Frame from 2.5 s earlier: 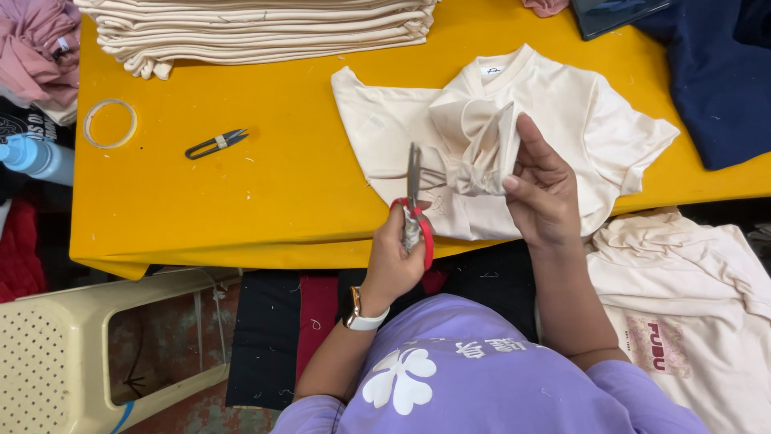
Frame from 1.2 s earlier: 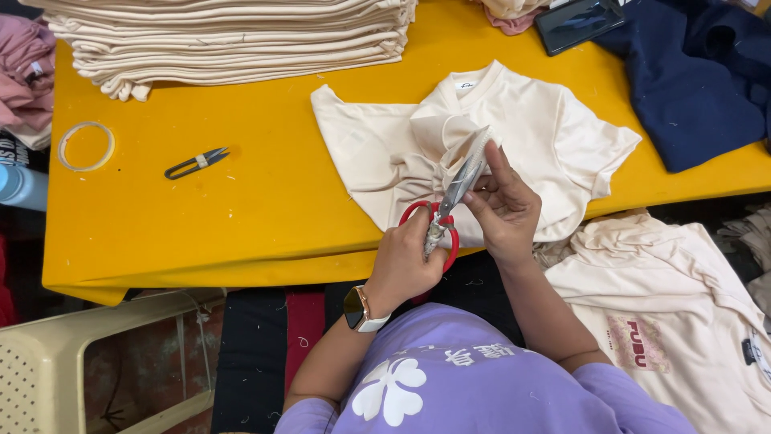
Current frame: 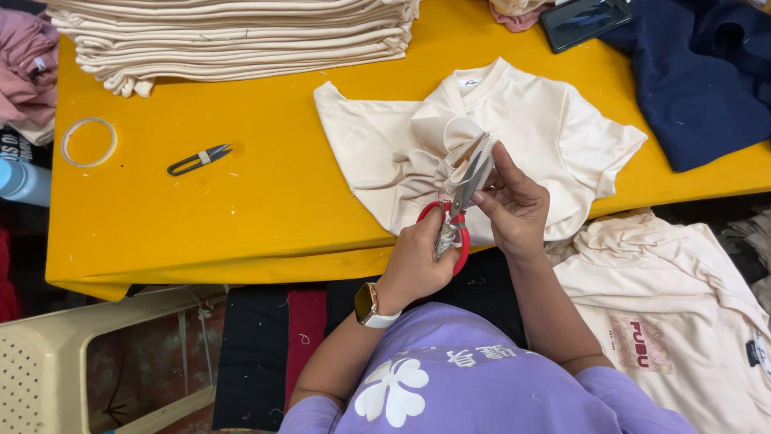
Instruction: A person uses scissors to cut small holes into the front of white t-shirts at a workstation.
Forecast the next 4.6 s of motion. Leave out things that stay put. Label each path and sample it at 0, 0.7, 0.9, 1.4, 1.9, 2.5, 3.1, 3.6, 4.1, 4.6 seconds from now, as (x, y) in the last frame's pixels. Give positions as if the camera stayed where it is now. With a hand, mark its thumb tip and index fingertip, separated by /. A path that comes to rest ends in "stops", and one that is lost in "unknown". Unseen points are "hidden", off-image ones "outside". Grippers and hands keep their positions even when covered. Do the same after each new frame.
red-handled scissors: (457, 209) (460, 207) (460, 203) (341, 185) (244, 203) stops
cream t-shirt with FUBU print: (484, 147) (483, 148) (484, 147) (490, 149) (499, 151) stops
left hand: (449, 251)/(449, 231) (459, 244)/(459, 218) (458, 245)/(460, 220) (354, 209)/(336, 185) (393, 190)/(424, 172) (429, 175)/(432, 174) (424, 185)/(418, 172) (432, 186)/(434, 183) (430, 182)/(431, 180) (330, 145)/(336, 157)
right hand: (470, 195)/(497, 146) (469, 200)/(494, 152) (468, 200)/(491, 153) (474, 198)/(496, 141) (512, 180)/(503, 137) (474, 191)/(474, 176) (441, 192)/(451, 158) (436, 193)/(448, 163) (431, 196)/(439, 162) (424, 195)/(427, 158)

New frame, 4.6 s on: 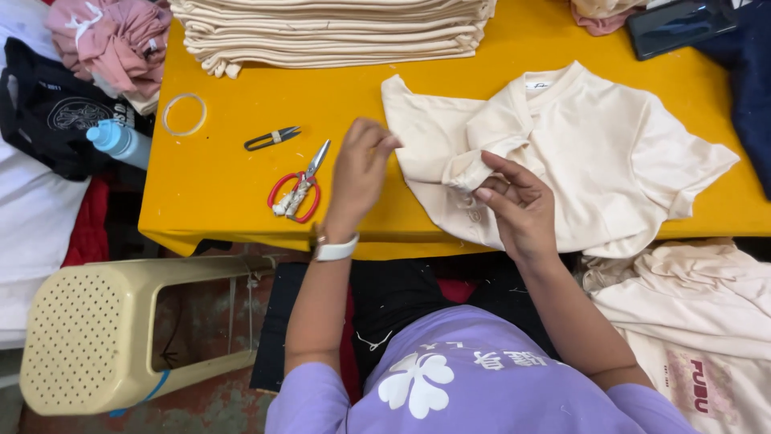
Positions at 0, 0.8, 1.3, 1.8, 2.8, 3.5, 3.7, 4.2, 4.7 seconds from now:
cream t-shirt with FUBU print: (560, 159) (531, 161) (485, 134) (520, 120) (536, 130) (531, 131) stops
left hand: (395, 135)/(398, 148) (335, 106)/(347, 110) unknown
right hand: (479, 193)/(486, 157) (654, 209)/(654, 219) outside unknown

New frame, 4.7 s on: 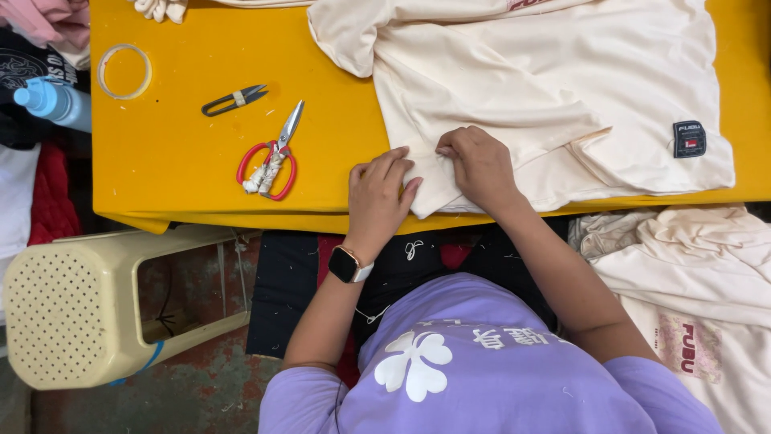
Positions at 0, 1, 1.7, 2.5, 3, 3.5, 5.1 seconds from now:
red-handled scissors: (279, 149) (377, 169) (282, 133) (271, 132) stops
cream t-shirt with FUBU print: (536, 87) (539, 87) (533, 92) (513, 93) (502, 93) (510, 91) (555, 65)
left hand: (417, 179)/(411, 164) (361, 191)/(368, 167) (288, 163)/(275, 141) (315, 189)/(308, 187) (312, 186)/(308, 185) (284, 158)/(282, 158) (321, 175)/(299, 119)
right hand: (442, 147)/(443, 149) (441, 145)/(441, 147) (513, 150)/(503, 153) (679, 151)/(679, 143) (717, 166)/(694, 167) (674, 186)/(675, 172) unknown

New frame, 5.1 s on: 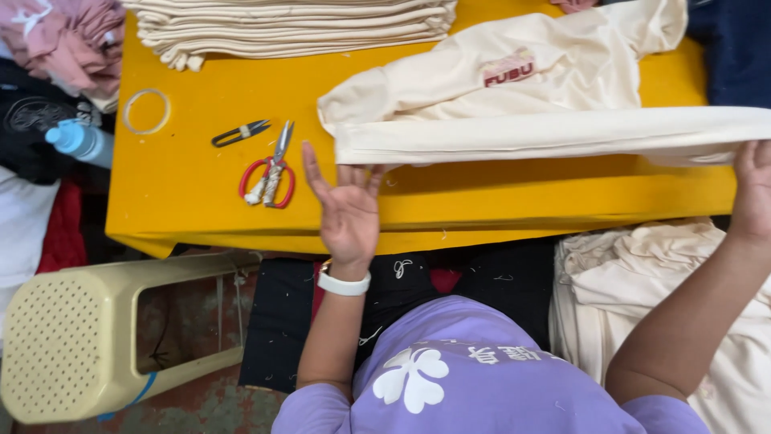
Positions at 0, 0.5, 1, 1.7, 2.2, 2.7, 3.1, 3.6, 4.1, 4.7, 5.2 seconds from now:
red-handled scissors: (276, 164) (276, 164) (276, 164) (276, 164) (276, 164) (290, 172) (425, 208) (429, 205) (456, 160) (479, 186) (436, 168)
cream t-shirt with FUBU print: (518, 96) (506, 125) (520, 121) (502, 128) (502, 83) (502, 96) stops
left hand: (320, 191)/(302, 146) (338, 197)/(378, 166) (344, 187)/(324, 163) (291, 183)/(282, 161) (273, 157)/(253, 153) (303, 199)/(285, 177) (409, 229)/(414, 200) (414, 224)/(418, 202) (472, 183)/(462, 171) (468, 197)/(466, 182) (460, 191)/(456, 173)

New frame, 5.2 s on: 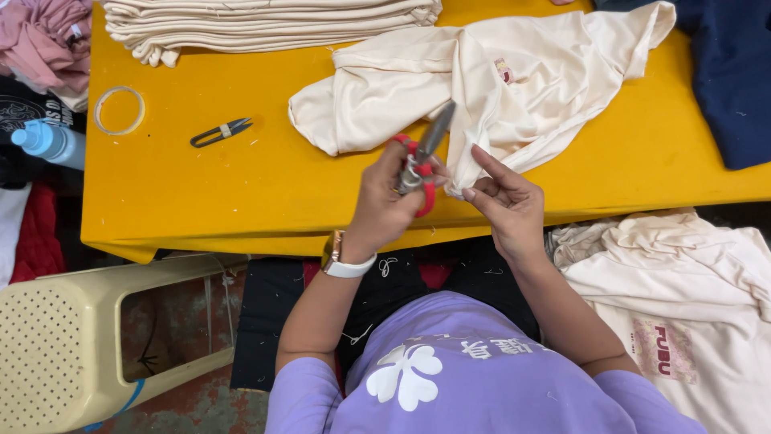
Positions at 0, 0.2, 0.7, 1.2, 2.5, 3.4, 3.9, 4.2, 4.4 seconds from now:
red-handled scissors: (418, 163) (449, 179) (399, 211) (412, 215) (446, 211) stops
left hand: (442, 186)/(438, 168) (441, 190)/(437, 175) (383, 238)/(385, 205) (402, 245)/(403, 224) (434, 242)/(434, 221) (433, 248)/(432, 229) stops
right hand: (463, 195)/(479, 152) (459, 195)/(476, 157) (461, 190)/(482, 146) (464, 191)/(481, 154) (472, 191)/(492, 155) (473, 187)/(489, 154) (479, 185)/(495, 158) (470, 193)/(492, 151) (479, 187)/(494, 156)

